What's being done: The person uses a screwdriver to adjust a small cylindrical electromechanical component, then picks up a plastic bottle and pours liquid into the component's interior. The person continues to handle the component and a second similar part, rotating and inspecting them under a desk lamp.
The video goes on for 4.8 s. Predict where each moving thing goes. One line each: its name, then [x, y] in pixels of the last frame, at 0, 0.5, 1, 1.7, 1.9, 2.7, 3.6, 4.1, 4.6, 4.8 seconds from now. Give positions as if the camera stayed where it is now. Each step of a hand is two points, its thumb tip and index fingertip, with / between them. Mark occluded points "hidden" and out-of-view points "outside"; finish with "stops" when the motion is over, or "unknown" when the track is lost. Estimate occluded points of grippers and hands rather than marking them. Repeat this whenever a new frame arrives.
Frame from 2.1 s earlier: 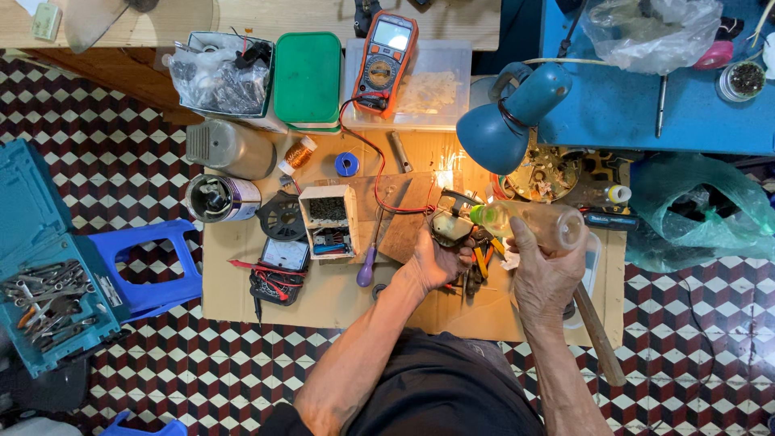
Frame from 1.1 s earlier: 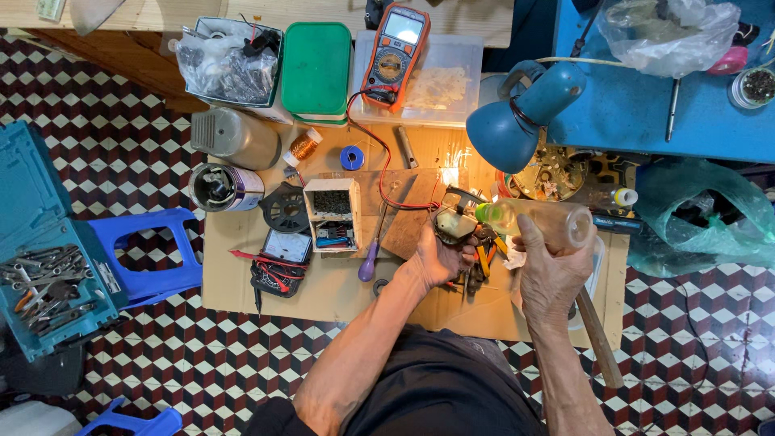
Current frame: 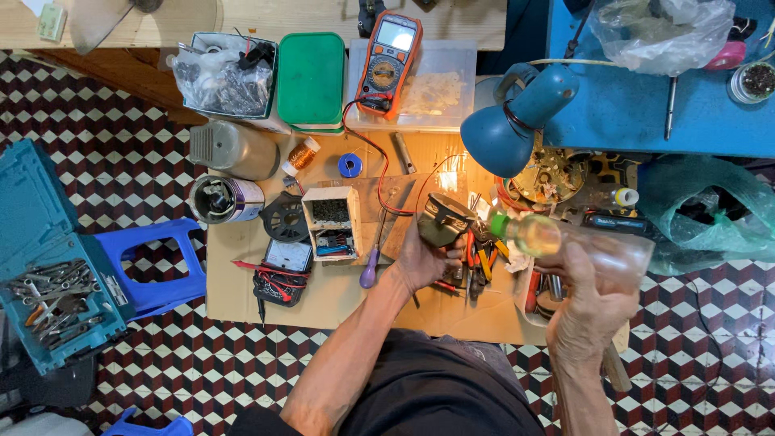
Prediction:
clear plastic bottle with green cap: [575, 246] [555, 238] [566, 230] [557, 221] [554, 220] [539, 224] [545, 223] [542, 220] [535, 224] [536, 222]
left hand: [420, 209]/[455, 227] [410, 216]/[454, 214] [431, 193]/[463, 206] [429, 192]/[458, 201] [432, 188]/[459, 200] [434, 190]/[461, 202] [437, 192]/[462, 199] [435, 190]/[460, 200] [432, 191]/[453, 198] [429, 192]/[453, 200]
right hand: [572, 249]/[591, 233] [560, 242]/[557, 232] [573, 229]/[581, 216] [562, 224]/[557, 218] [558, 221]/[557, 215] [541, 226]/[547, 216] [545, 224]/[551, 215] [544, 220]/[550, 213] [527, 229]/[542, 217] [529, 225]/[542, 216]

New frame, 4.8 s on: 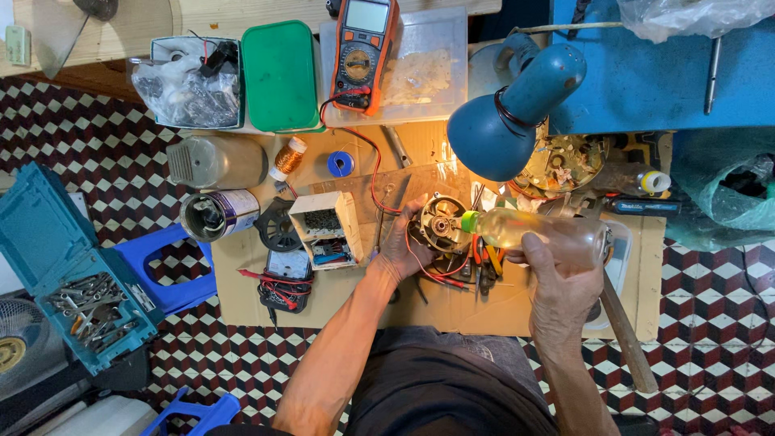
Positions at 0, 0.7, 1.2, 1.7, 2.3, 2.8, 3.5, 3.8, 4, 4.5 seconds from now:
clear plastic bottle with green cap: [538, 236] [533, 236] [532, 237] [527, 242] [526, 249] [523, 254] stops
round metal motor end housing: [444, 223] [445, 224] [444, 224] [442, 222] [435, 218] [435, 223] [430, 231] [429, 235] [430, 237] [433, 242]
left hand: [420, 198]/[449, 202] [423, 197]/[451, 201] [422, 196]/[450, 200] [419, 197]/[446, 200] [409, 199]/[438, 200] [411, 202]/[440, 203] [398, 208]/[430, 206] [403, 206]/[437, 211] [408, 208]/[438, 213] [415, 210]/[442, 214]
right hand: [529, 242]/[546, 226] [525, 244]/[544, 223] [523, 244]/[544, 225] [519, 253]/[543, 232] [519, 256]/[544, 234] [513, 260]/[536, 240] [520, 268]/[543, 244] [519, 270]/[543, 246] [517, 268]/[541, 244] [509, 265]/[532, 244]

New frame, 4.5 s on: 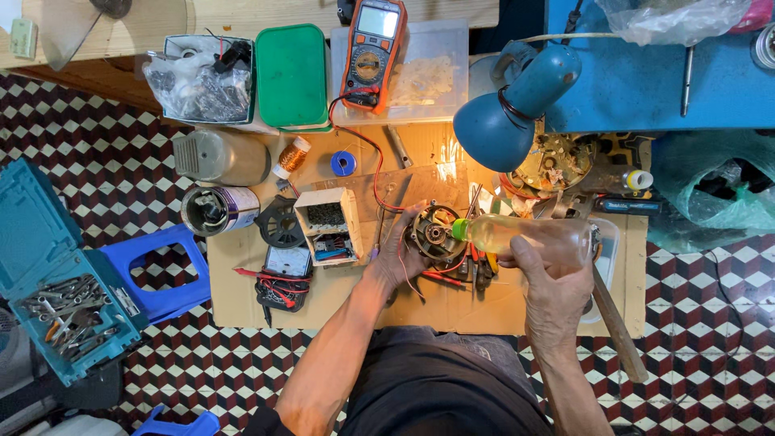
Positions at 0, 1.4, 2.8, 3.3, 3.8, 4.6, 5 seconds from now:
round metal motor end housing: [437, 233] [433, 214] [435, 225] stops
left hand: [420, 202]/[445, 207] [414, 207]/[439, 210] [423, 216]/[448, 218] stops
right hand: [516, 243]/[535, 225] [517, 242]/[539, 230] [499, 244]/[536, 229] stops

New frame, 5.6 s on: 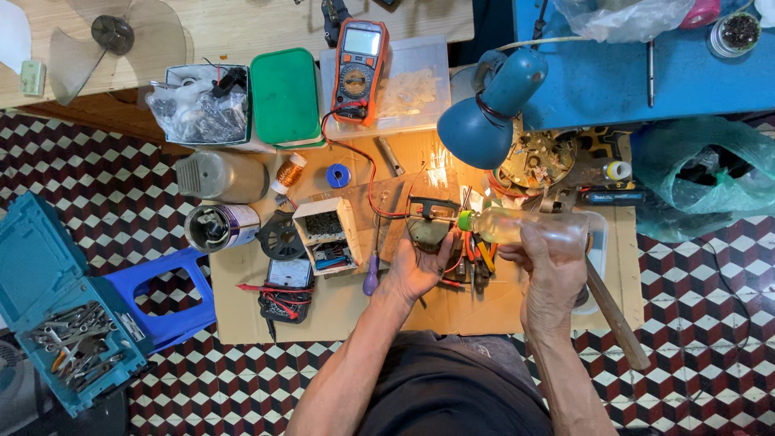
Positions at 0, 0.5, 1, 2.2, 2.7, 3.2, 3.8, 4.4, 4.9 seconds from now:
clear plastic bottle with green cap: [528, 230] [562, 244] [524, 242] [528, 252] [606, 135] [629, 54] [640, 46] stops
round metal motor end housing: [430, 225] [429, 227] [430, 241] [430, 242] [412, 237] [413, 246] [394, 257] [381, 256] [390, 278]
left hand: [420, 218]/[448, 219] [402, 218]/[440, 222] [402, 222]/[442, 223] [406, 227]/[433, 226] [383, 226]/[403, 224] [384, 240]/[404, 231] [366, 242]/[390, 234] [357, 240]/[378, 238] [364, 260]/[386, 257]
right hand: [528, 231]/[531, 225] [570, 251]/[566, 235] [529, 246]/[532, 231] [522, 258]/[534, 239] [632, 100]/[586, 113] [644, 47]/[596, 61] [650, 150]/[619, 152] [491, 278]/[488, 272] [460, 281]/[465, 268]

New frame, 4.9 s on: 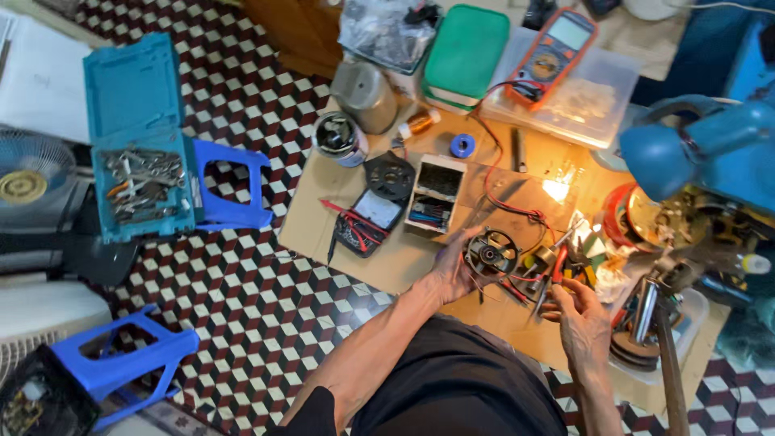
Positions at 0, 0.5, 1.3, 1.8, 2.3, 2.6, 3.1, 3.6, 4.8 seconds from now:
round metal motor end housing: [490, 254] [428, 273] [468, 301] [503, 331] [494, 335] [493, 335] [492, 322] [615, 301] [705, 311]
left hand: [477, 227]/[493, 235] [413, 251]/[437, 259] [446, 284]/[481, 294] [485, 308]/[517, 323] [478, 316]/[508, 330] [475, 311]/[503, 325] [475, 301]/[508, 315] [641, 270]/[671, 295] [704, 280]/[722, 289]
right hand: [558, 288]/[559, 281] [509, 291]/[513, 281] [543, 357]/[556, 335] [576, 382]/[581, 360] [558, 384]/[562, 364] [549, 371]/[553, 352] [545, 362]/[550, 342] [702, 360]/[709, 344] outside

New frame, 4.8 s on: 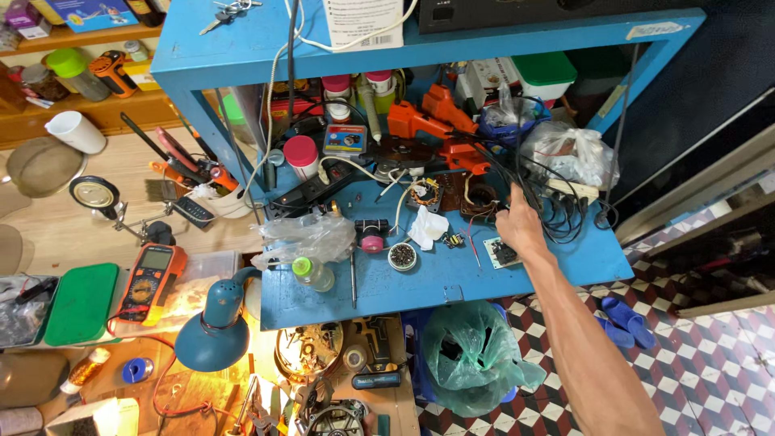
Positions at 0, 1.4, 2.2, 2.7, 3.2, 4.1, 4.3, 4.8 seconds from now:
round metal motor end housing: [335, 425] outside outside outside outside outside stops
dark motor stator with windings and wires: [477, 197] [459, 225] [344, 409] outside outside outside outside outside
left hand: [318, 399]/[347, 392] outside outside outside [112, 435]/outside [155, 430]/[166, 412] [159, 432]/[163, 414] [141, 424]/[154, 410]
right hand: [501, 212]/[516, 183] [458, 236]/[469, 200] [320, 432]/[339, 359] outside outside outside outside outside

